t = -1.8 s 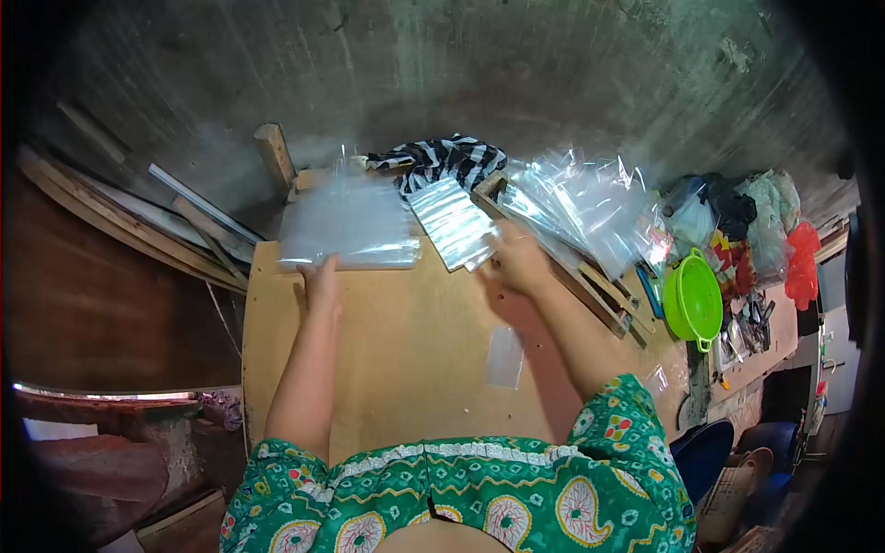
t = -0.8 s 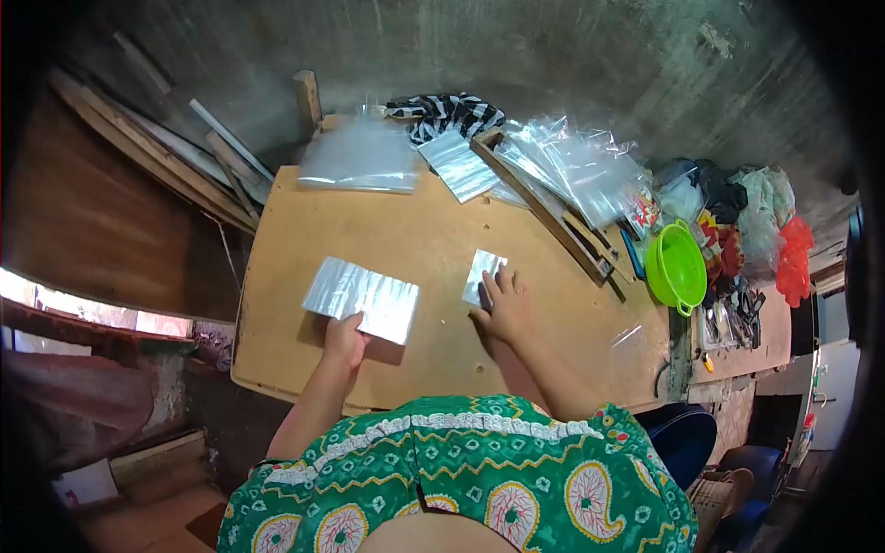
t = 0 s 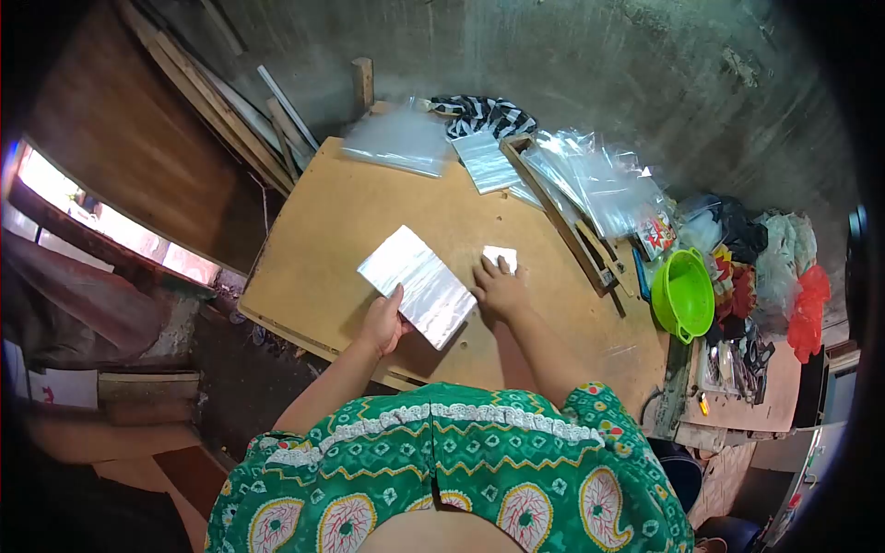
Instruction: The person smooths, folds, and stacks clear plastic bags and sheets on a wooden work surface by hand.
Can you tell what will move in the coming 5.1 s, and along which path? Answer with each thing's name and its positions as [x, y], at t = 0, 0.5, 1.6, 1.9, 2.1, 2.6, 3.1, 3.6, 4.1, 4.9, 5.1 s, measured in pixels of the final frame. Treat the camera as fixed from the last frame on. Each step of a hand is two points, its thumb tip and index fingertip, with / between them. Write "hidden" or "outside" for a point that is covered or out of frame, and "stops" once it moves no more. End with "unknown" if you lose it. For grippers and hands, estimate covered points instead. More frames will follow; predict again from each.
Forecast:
bundle of long narrow plastic bags: [416, 285] [425, 284] [441, 276] [427, 292] [425, 283] [421, 274] [433, 260] [438, 252] [410, 232] [428, 247] [427, 246]
small clear plastic bag: [499, 264] [542, 293] stops
left hand: [401, 285]/[415, 286] [430, 289]/[437, 287] [457, 287]/[446, 271] [467, 298]/[470, 305] [459, 290]/[465, 293] [467, 298]/[462, 290] [450, 300]/[451, 282] [392, 261]/[398, 257] [323, 235]/[313, 230] [354, 246]/[360, 250] [353, 250]/[361, 254]
right hand: [474, 293]/[477, 266] [465, 332]/[464, 302] [479, 322]/[473, 314] [484, 315]/[477, 314] [488, 313]/[480, 310] [480, 322]/[474, 313] [460, 306]/[451, 301] [502, 253]/[500, 250] [372, 253]/[372, 227] [360, 254]/[361, 250] [369, 259]/[370, 260]

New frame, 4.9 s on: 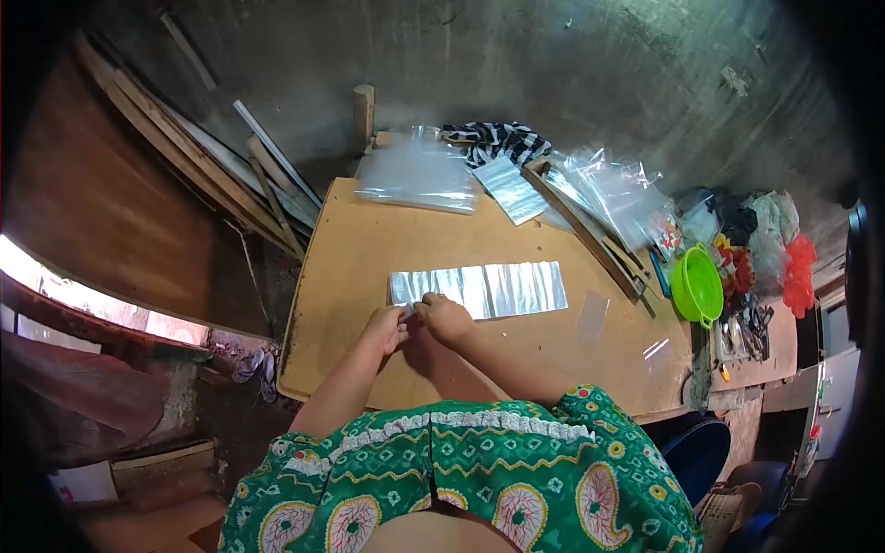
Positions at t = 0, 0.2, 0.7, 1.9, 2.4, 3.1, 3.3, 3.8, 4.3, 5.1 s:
bundle of long narrow plastic bags: [478, 290] [482, 293] [414, 293] [390, 285] stops
single long clear plastic sheet: hidden hidden [585, 234] [688, 421] [670, 372] [510, 363] [501, 356] [499, 344] [495, 341] [476, 358]
left hand: [403, 305]/[410, 307] [413, 313]/[421, 315] [336, 297]/[334, 303] [655, 405]/[651, 400] [639, 377]/[633, 378] [441, 334]/[441, 332] [438, 319]/[436, 318] [415, 297]/[413, 288] [421, 343]/[397, 305] [405, 341]/[390, 316]
right hand: [424, 317]/[423, 313] [437, 322]/[437, 322] [619, 242]/[618, 249] [710, 436]/[706, 437] [704, 358]/[700, 360] [584, 375]/[581, 363] [568, 382]/[564, 376] [585, 334]/[583, 336] [568, 350]/[573, 337] [554, 391]/[554, 348]

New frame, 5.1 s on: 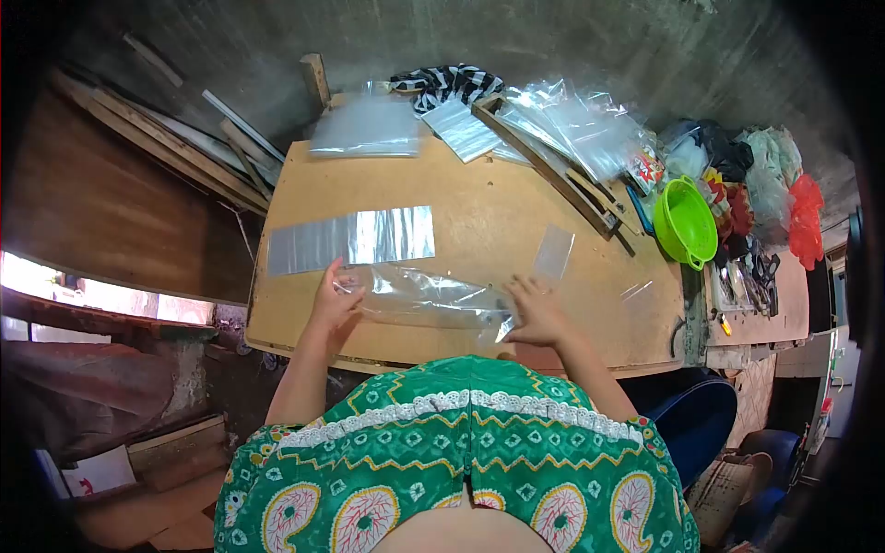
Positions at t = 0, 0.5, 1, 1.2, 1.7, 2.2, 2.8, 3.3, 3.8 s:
bundle of long narrow plastic bags: [351, 239] [351, 239] [351, 239] [348, 241] [369, 233] [401, 256] [422, 137] [461, 124] [468, 129]
single long clear plastic sheet: [426, 297] [411, 282] [358, 234] [356, 229] [392, 213] hidden hidden hidden hidden
small clear plastic bag: [555, 253] [555, 253] [555, 253] [555, 253] [555, 253] [555, 253] [554, 248] [634, 274] [642, 261]
left hand: [358, 285]/[345, 263] [321, 267]/[308, 244] [286, 250]/[255, 242] [296, 254]/[269, 249] [342, 226]/[348, 225] [373, 266]/[384, 268] [412, 128]/[417, 127] [435, 138]/[441, 144] [461, 277]/[453, 242]
right hand: [513, 331]/[508, 285] [506, 261]/[501, 266] [436, 201]/[450, 195] [368, 255]/[368, 221] [347, 269]/[356, 257] [401, 287]/[394, 295] [536, 271]/[548, 247] [644, 289]/[647, 279] [663, 275]/[661, 266]

